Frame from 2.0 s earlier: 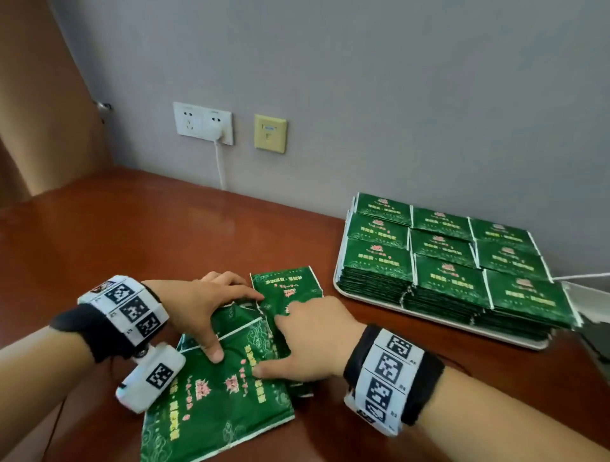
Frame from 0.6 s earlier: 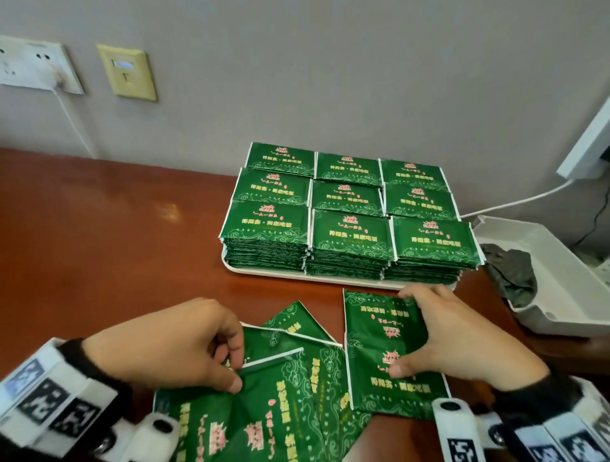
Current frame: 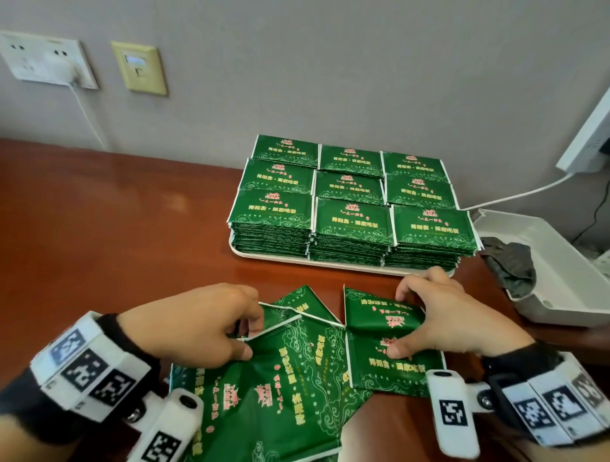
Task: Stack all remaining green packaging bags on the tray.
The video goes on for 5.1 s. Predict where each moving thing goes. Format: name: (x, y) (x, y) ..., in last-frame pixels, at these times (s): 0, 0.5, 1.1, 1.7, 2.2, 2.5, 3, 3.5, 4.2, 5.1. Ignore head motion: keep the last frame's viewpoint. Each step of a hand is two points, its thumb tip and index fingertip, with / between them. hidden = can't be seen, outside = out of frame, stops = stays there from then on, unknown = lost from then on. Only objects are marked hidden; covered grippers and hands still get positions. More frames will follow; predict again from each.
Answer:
green packaging bag: (389, 341) (385, 302) (372, 296) (365, 301) (378, 232) (371, 176) (349, 187) (341, 182) (350, 184) (350, 184)
green packaging bag: (253, 392) (266, 289) (269, 278) (273, 302) (274, 202) (274, 154) (282, 171) (287, 173) (281, 173) (281, 173)
green packaging bag: (315, 357) (315, 357) (315, 357) (315, 357) (315, 357) (315, 357) (315, 357) (315, 357) (315, 357) (256, 308)
green packaging bag: (310, 307) (310, 307) (310, 307) (310, 307) (310, 307) (310, 307) (310, 307) (310, 307) (310, 307) (345, 349)
left hand: (258, 351)/(254, 340) (253, 286)/(257, 233) (254, 273)/(258, 259) (257, 278)/(265, 242) (245, 198)/(260, 177) (255, 150)/(265, 136) (266, 170)/(265, 167) (284, 178)/(268, 167) (296, 303)/(295, 279) (248, 279)/(253, 229)
right hand: (385, 357)/(392, 303) (393, 278)/(396, 267) (387, 300)/(388, 269) (385, 317)/(378, 290) (405, 238)/(410, 224) (390, 161)/(392, 151) (367, 175)/(376, 173) (333, 198)/(329, 177) (330, 314)/(333, 286) (366, 356)/(348, 328)

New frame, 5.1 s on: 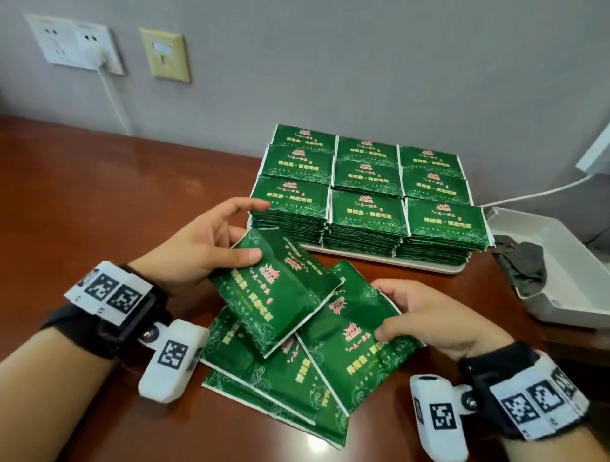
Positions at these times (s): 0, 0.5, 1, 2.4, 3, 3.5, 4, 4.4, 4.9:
green packaging bag: (274, 288) (279, 273) (271, 286) (287, 285) (294, 264) (295, 183) (299, 192) stops
green packaging bag: (355, 331) (367, 305) (380, 286) (365, 325) (394, 296) (381, 200) (367, 197) (359, 203) (358, 203)
left hand: (268, 260)/(273, 214) (269, 282)/(273, 264) (278, 248)/(271, 246) (285, 281)/(283, 272) (285, 258)/(287, 244) (290, 168)/(291, 162) (303, 178)/(284, 152) (308, 221)/(312, 181) (293, 216)/(309, 186)
right hand: (375, 340)/(358, 313) (388, 270)/(383, 278) (387, 260)/(394, 273) (343, 321)/(362, 317) (389, 258)/(376, 272) (374, 168)/(363, 173) (342, 191)/(346, 170) (343, 230)/(337, 194) (336, 223)/(335, 198)

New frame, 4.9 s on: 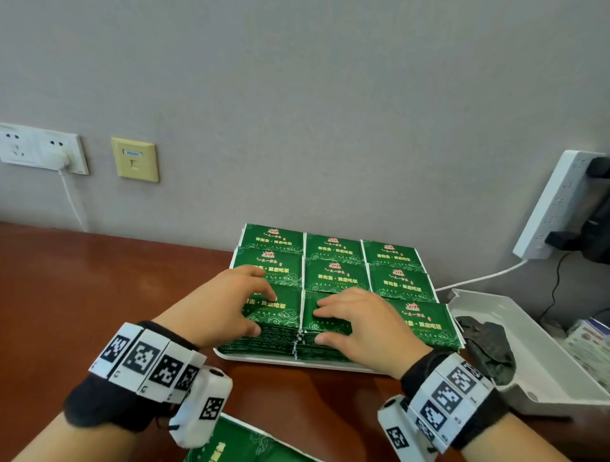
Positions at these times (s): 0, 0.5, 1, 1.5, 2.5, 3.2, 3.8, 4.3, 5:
green packaging bag: (332, 313) (334, 313) (342, 313) (341, 313) (346, 316) stops
green packaging bag: (248, 445) (248, 445) (248, 445) (248, 445) outside outside (287, 438) (289, 445) (315, 390)
green packaging bag: outside outside outside outside outside (382, 436) (382, 430) (380, 454) (411, 400)
left hand: (264, 331)/(281, 295) (265, 332)/(282, 297) (236, 345)/(245, 287) (236, 338)/(237, 297) outside/(253, 398) outside/(272, 461) (273, 375)/(259, 387) (280, 412)/(265, 394) (291, 371)/(289, 361)
right hand: (310, 337)/(307, 305) (337, 341)/(324, 303) (364, 348)/(358, 305) (356, 345)/(351, 305) outside/(301, 433) (396, 389)/(381, 392) (389, 370)/(393, 391) (374, 387)/(376, 374) (413, 384)/(410, 364)

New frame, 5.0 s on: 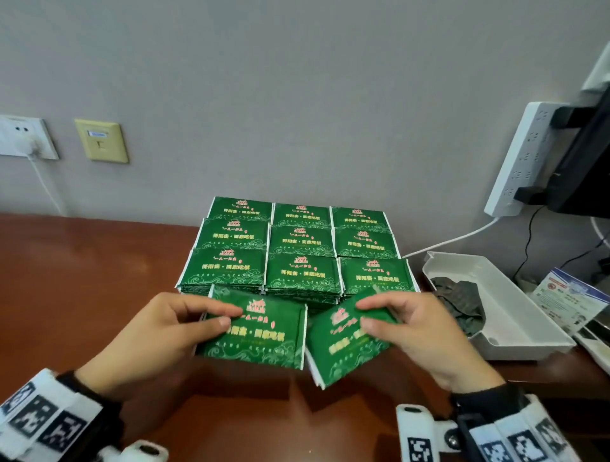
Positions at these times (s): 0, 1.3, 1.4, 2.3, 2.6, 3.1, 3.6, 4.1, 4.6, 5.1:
green packaging bag: (254, 329) (359, 219) (358, 220) (367, 219) stops
green packaging bag: (348, 335) (379, 273) (378, 273) (375, 274) (372, 273) (366, 275) (365, 276) (368, 275) (385, 277) (385, 277)
left hand: (237, 316)/(239, 311) (349, 209)/(349, 195) (348, 208)/(346, 192) (363, 224)/(361, 218) (350, 296)/(336, 266) (328, 305)/(322, 275) (331, 301)/(322, 274) (239, 318)/(223, 266) (221, 299)/(202, 270) (224, 300)/(202, 265)
right hand: (361, 327)/(357, 309) (380, 291)/(404, 267) (379, 293)/(403, 267) (374, 302)/(396, 265) (360, 299)/(376, 259) (353, 302)/(366, 270) (355, 304)/(369, 271) (349, 307)/(367, 266) (303, 292)/(308, 281) (308, 288)/(312, 282)

